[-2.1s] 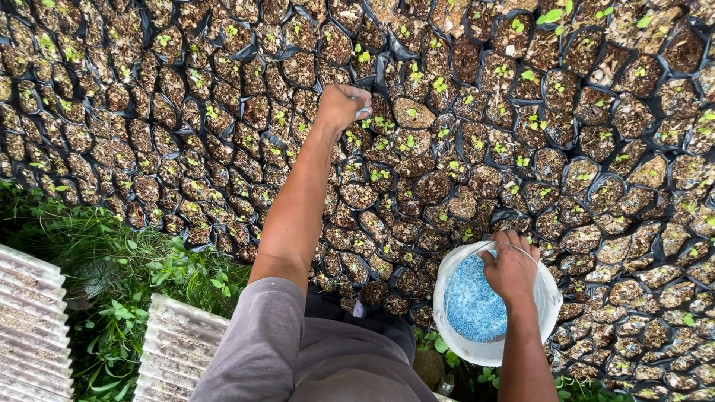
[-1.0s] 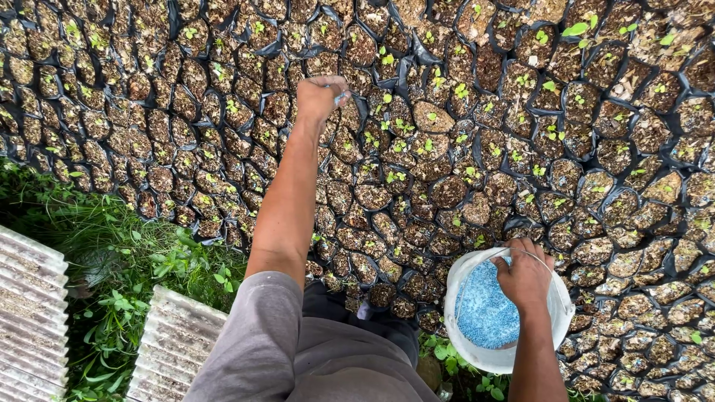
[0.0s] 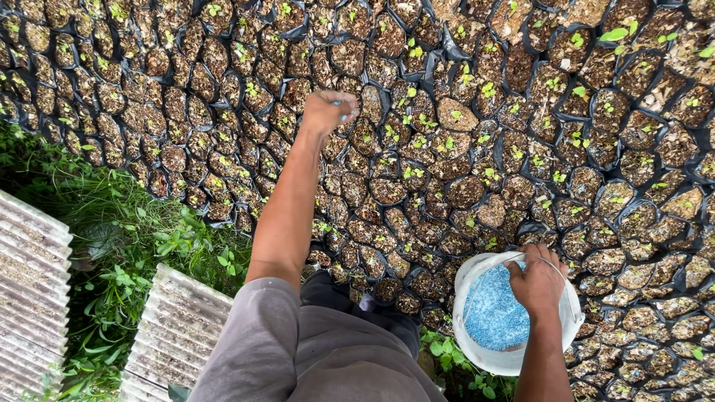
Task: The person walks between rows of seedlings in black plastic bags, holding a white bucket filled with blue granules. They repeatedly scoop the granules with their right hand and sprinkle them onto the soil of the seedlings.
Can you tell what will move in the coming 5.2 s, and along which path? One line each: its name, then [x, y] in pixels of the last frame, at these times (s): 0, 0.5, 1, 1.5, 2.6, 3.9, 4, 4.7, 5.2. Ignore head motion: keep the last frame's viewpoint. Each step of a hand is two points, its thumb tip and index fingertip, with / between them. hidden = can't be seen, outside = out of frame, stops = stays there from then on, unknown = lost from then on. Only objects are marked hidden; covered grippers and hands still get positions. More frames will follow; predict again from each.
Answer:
left hand: [351, 108]/[355, 100] [337, 131]/[337, 123] [324, 107]/[327, 101] [333, 72]/[339, 63] [375, 18]/[383, 7] [389, 1]/outside [403, 9]/outside [461, 29]/[476, 22] [494, 50]/[505, 47]

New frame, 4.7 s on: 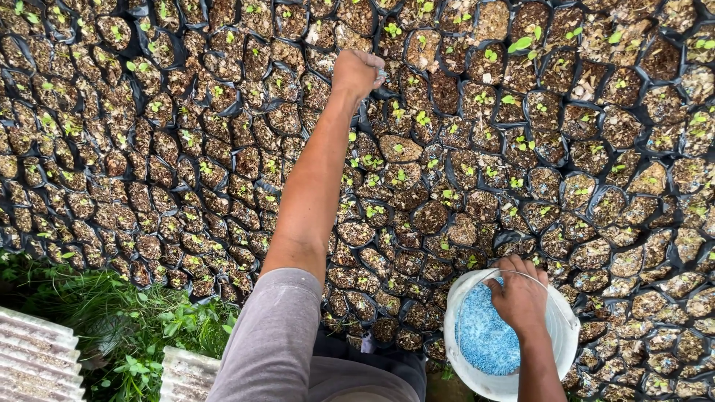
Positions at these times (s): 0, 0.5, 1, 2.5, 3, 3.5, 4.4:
left hand: [374, 73]/[385, 65] [411, 84]/[419, 80] [441, 87]/[447, 82] [566, 104]/[580, 101] [574, 76]/[591, 70] [595, 77]/[614, 72] [534, 68]/[553, 61]

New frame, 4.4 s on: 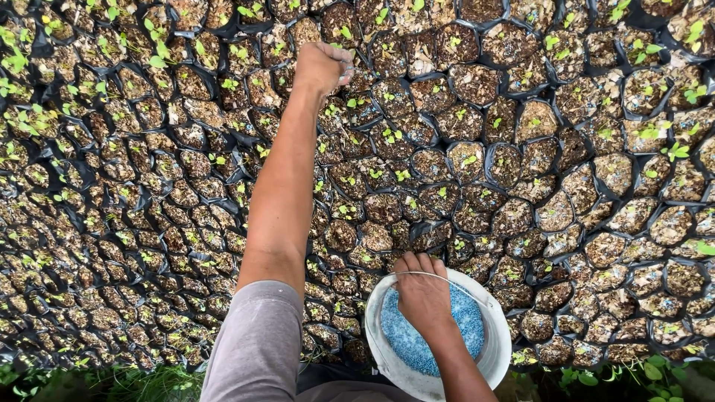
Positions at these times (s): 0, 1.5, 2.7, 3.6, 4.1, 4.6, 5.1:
left hand: [342, 70]/[349, 58] [301, 21]/[304, 2] [282, 86]/[289, 74] [254, 73]/[258, 38] [384, 342]/[391, 349] [433, 354]/[438, 348] [367, 349]/[378, 337]

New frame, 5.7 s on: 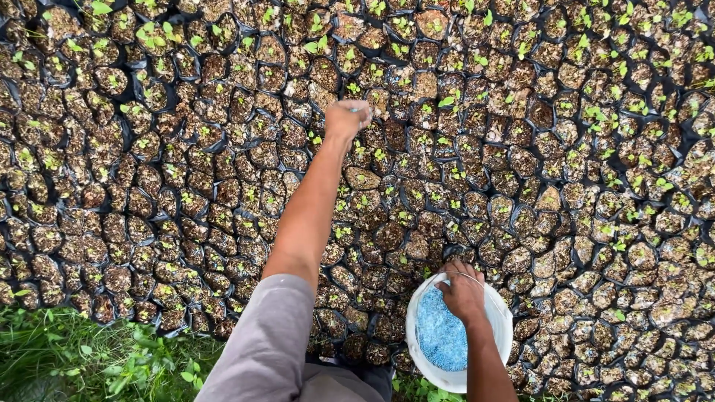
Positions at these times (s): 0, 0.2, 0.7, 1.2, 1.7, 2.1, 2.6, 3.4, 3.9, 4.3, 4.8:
white bucket of blue granules: [459, 332] [459, 332] [459, 331] [461, 325] [460, 325] [461, 324] [462, 320] [462, 315] stops
left hand: [366, 112]/[367, 105] [366, 99]/[366, 93] [336, 88]/[338, 80] [318, 72]/[318, 66] [312, 92]/[320, 84] [287, 82]/[291, 75] [282, 72]/[283, 65] [313, 50]/[314, 42] [325, 37]/[325, 28] [330, 37]/[336, 25] [336, 23]/[335, 13]

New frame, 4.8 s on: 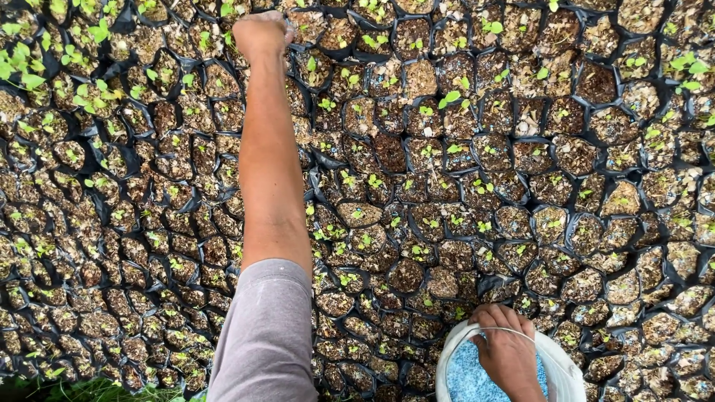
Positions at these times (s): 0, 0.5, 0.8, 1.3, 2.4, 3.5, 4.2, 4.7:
left hand: [282, 30]/[277, 19] [314, 38]/[302, 29] [322, 69]/[328, 58] [341, 36]/[350, 24] [383, 9]/outside [435, 20]/[450, 10] [466, 24]/[472, 11] [462, 6]/outside
right hand: [471, 340]/[474, 317] [470, 339]/[471, 320] [469, 337]/[470, 319] [467, 338]/[470, 317] [461, 341]/[463, 315] stops

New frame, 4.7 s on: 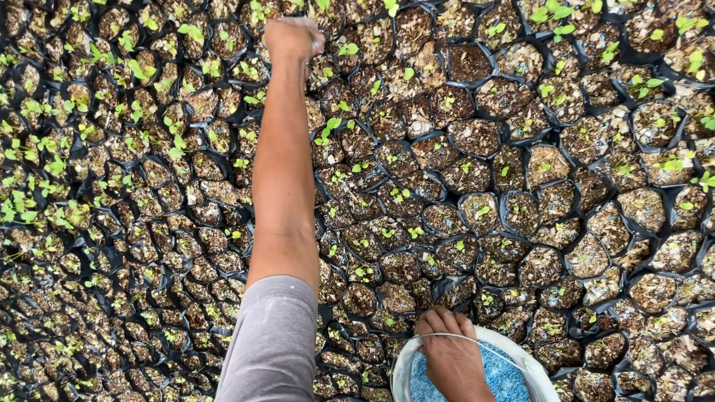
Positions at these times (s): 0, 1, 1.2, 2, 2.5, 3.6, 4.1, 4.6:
white bucket of blue granules: [475, 370] [473, 370] [473, 368] [473, 369] [475, 374] [472, 377] [469, 388] outside
left hand: [307, 42]/[311, 23] [330, 8]/outside [339, 7]/outside outside [435, 55]/[455, 47] outside [343, 305]/[353, 313] outside
right hand: [429, 346]/[418, 324] [428, 342]/[416, 324] [429, 342]/[416, 324] [433, 343]/[416, 323] [436, 345]/[416, 326] [434, 344]/[412, 321] [426, 341]/[411, 329] [402, 367]/[410, 345]

